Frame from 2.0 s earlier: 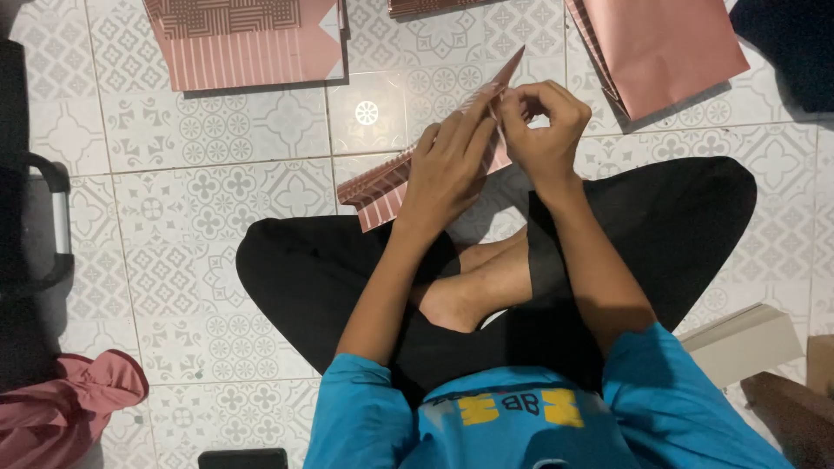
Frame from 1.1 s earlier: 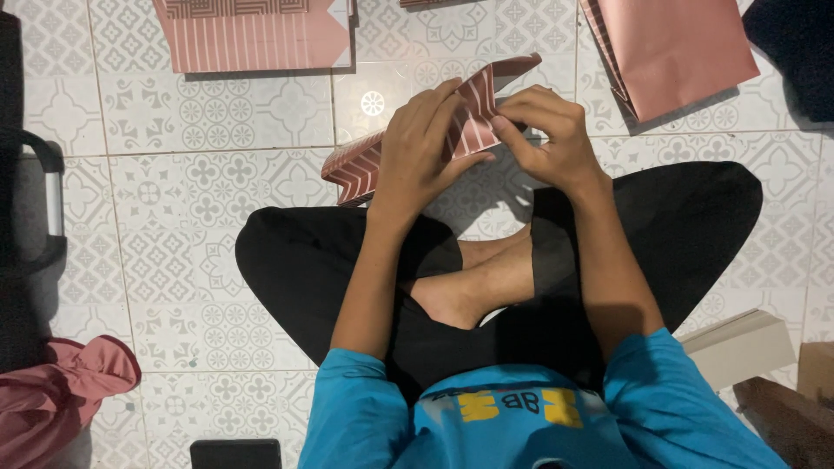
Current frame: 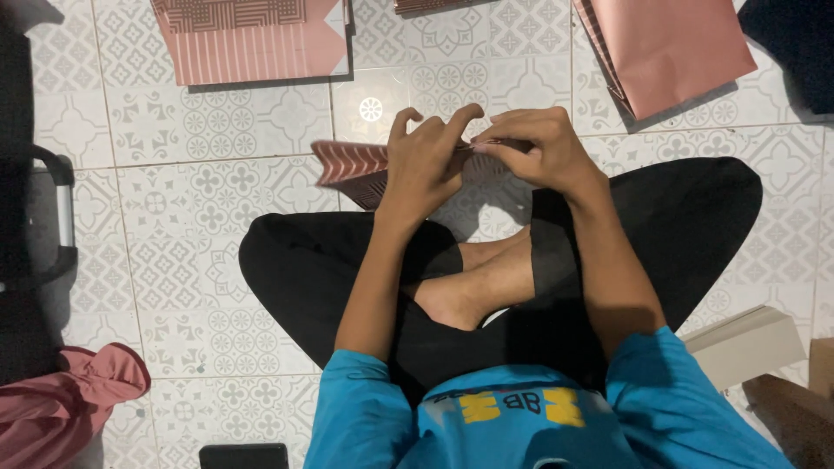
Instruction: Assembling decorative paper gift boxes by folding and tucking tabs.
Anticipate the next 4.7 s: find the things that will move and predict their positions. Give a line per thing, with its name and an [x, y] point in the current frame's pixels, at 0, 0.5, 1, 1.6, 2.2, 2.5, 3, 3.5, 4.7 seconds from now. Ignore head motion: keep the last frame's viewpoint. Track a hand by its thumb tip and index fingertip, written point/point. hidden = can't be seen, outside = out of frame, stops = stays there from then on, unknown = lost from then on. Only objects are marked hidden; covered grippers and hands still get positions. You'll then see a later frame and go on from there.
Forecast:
rose-gold patterned paper gift bag: [424, 163] [428, 84] [470, 62] [461, 76] [453, 82] [453, 87] [458, 87] [458, 83] [460, 79]
left hand: [463, 153]/[481, 108] [478, 117]/[446, 79] [422, 109]/[407, 79] [412, 120]/[413, 114] [432, 145]/[440, 109] [427, 137]/[435, 112] [424, 167]/[430, 137] [424, 145]/[429, 133] [443, 119]/[444, 109]
right hand: [481, 149]/[482, 142] [531, 78]/[528, 71] [540, 70]/[532, 56] [521, 93]/[523, 93] [499, 120]/[496, 76] [479, 152]/[476, 107] [498, 183]/[492, 127] [502, 135]/[498, 129] [497, 120]/[483, 87]

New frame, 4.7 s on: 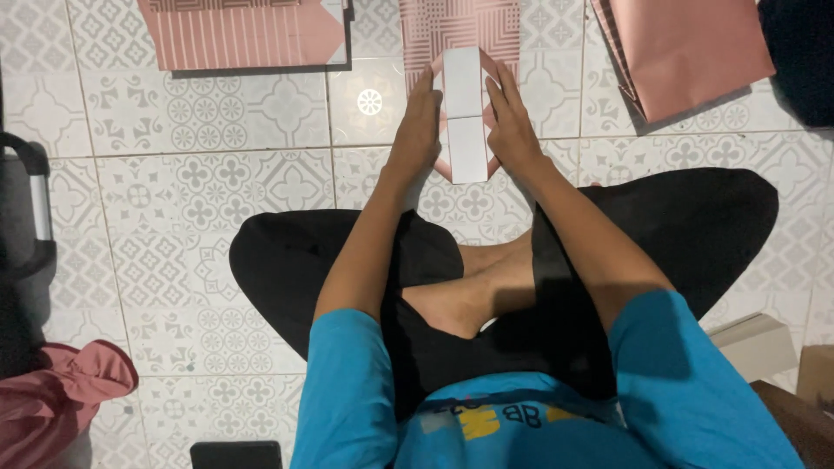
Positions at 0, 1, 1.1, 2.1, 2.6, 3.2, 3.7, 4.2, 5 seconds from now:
left hand: [442, 112]/[443, 100] [479, 123]/[443, 75] [460, 113]/[440, 71] [444, 136]/[439, 110] [449, 134]/[440, 121] [443, 143]/[437, 113] [445, 144]/[452, 121] [452, 192]/[456, 128] [452, 172]/[440, 151]
right hand: [499, 114]/[486, 78] [496, 96]/[486, 45] [497, 91]/[486, 43] [492, 135]/[478, 109] [439, 146]/[431, 103] [505, 135]/[511, 83] [505, 149]/[491, 122] [504, 185]/[484, 134] [506, 158]/[505, 148]

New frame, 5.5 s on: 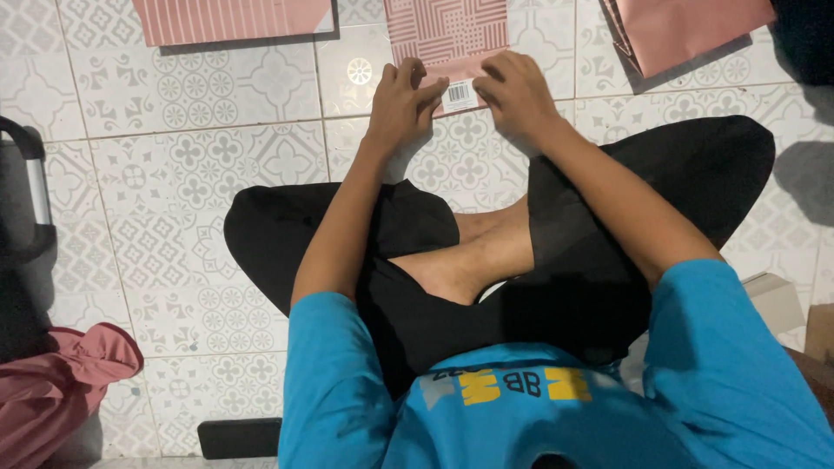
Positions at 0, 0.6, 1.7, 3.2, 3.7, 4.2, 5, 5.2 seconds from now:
rose-gold patterned paper gift bag: [448, 42] [454, 39] [441, 25] outside outside outside outside outside
left hand: [434, 99]/[447, 83] [441, 99]/[447, 73] [434, 93]/[437, 74] [422, 12]/[412, 15] outside outside outside outside
right hand: [483, 93]/[480, 87] [457, 107]/[450, 67] [498, 102]/[507, 16] [501, 13]/outside unknown

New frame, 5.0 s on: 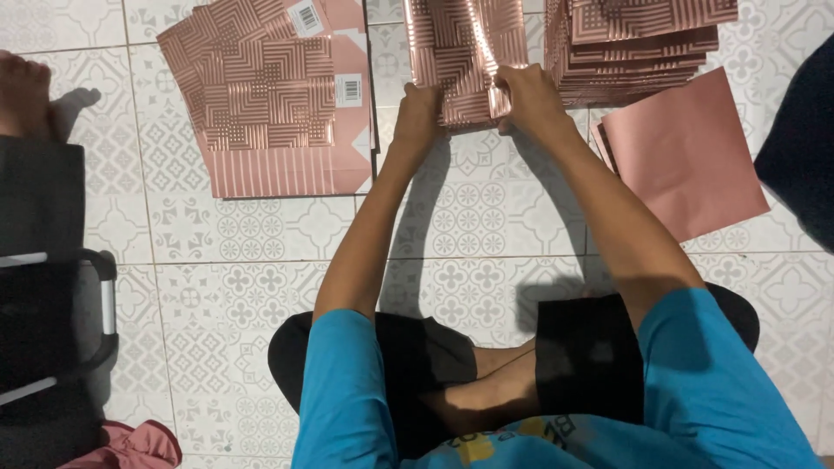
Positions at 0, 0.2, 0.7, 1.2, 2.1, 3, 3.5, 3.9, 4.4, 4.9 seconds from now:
rose-gold patterned paper gift bag: [467, 50] [466, 46] [469, 34] [471, 34] [479, 40] [470, 64] [474, 67] [474, 67] [475, 72] [481, 51]
left hand: [432, 124]/[437, 98] [436, 123]/[438, 90] [440, 104]/[440, 99] [456, 113]/[440, 85] [461, 96]/[456, 65] [467, 89]/[460, 50] [466, 94]/[462, 54] [468, 93]/[462, 55] [468, 96]/[462, 57] [475, 100]/[472, 80]
right hand: [504, 121]/[498, 86] [505, 132]/[499, 85] [508, 129]/[494, 76] [504, 128]/[496, 80] [466, 86]/[459, 51] [474, 82]/[473, 46] [471, 89]/[473, 52] [472, 91]/[475, 50] [471, 93]/[475, 54] [474, 90]/[475, 71]

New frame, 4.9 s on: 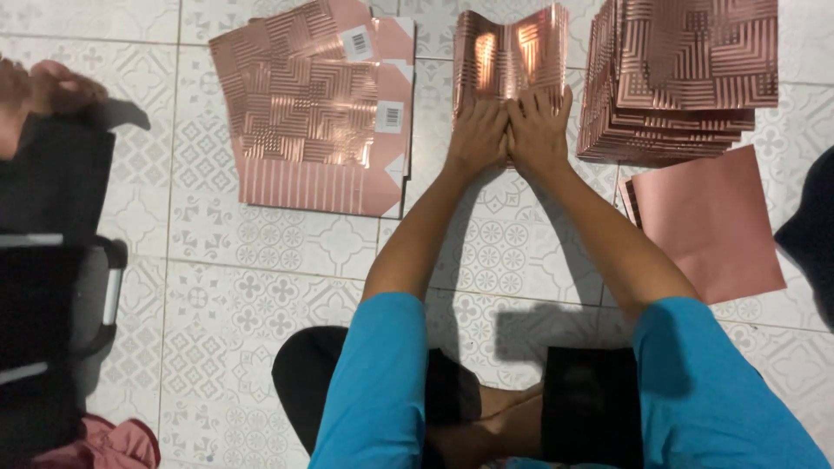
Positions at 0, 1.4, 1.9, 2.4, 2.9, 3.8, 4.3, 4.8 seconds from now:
rose-gold patterned paper gift bag: [511, 78] [542, 39] [542, 39] hidden hidden hidden hidden hidden
rose-gold patterned paper gift bag: [323, 133] [310, 185] [462, 246] [514, 244] [506, 263] [510, 267] [518, 264] [530, 328]
left hand: [508, 129]/[507, 109] [254, 237]/[269, 236] [412, 269]/[391, 239] [439, 255]/[424, 234] [445, 261]/[435, 264] [417, 252]/[429, 246] [416, 275]/[421, 257] [418, 277]/[424, 267]
right hand: [508, 119]/[511, 101] [402, 235]/[382, 222] [534, 258]/[555, 235] [581, 250]/[607, 232] [573, 259]/[584, 271] [602, 250]/[592, 257] [617, 270]/[625, 264] [687, 292]/[650, 270]

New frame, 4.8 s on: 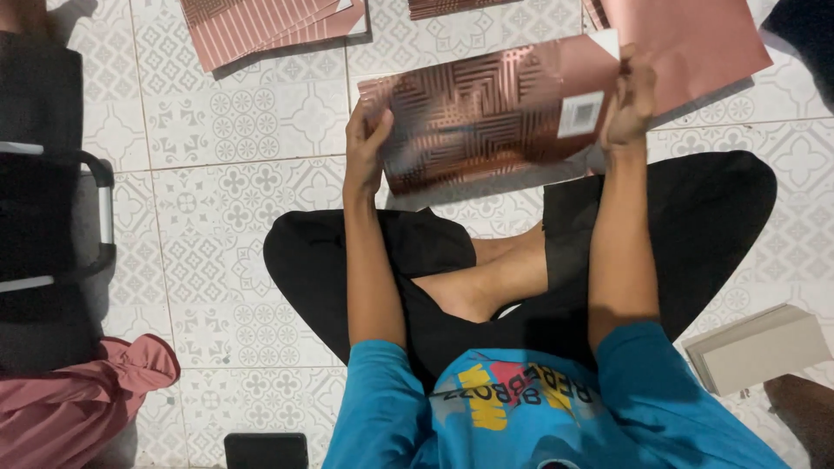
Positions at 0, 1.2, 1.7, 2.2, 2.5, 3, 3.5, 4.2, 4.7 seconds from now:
rose-gold patterned paper gift bag: [489, 115] [484, 53] [477, 74] [477, 85] [482, 84] [480, 84] [481, 93] [498, 100] [525, 103]
left hand: [384, 115]/[388, 106] [396, 104]/[393, 105] [412, 108]/[409, 108] [415, 117]/[412, 123] [450, 120]/[416, 91] [463, 129]/[469, 108] [466, 128]/[471, 118] [472, 122]/[458, 99] [436, 134]/[432, 110]
right hand: [650, 64]/[613, 59] [567, 78]/[578, 53] [553, 88]/[585, 53] [486, 138]/[471, 111] [486, 130]/[477, 107] [485, 126]/[481, 105] [490, 126]/[487, 118] [512, 114]/[502, 114] [541, 104]/[530, 102]

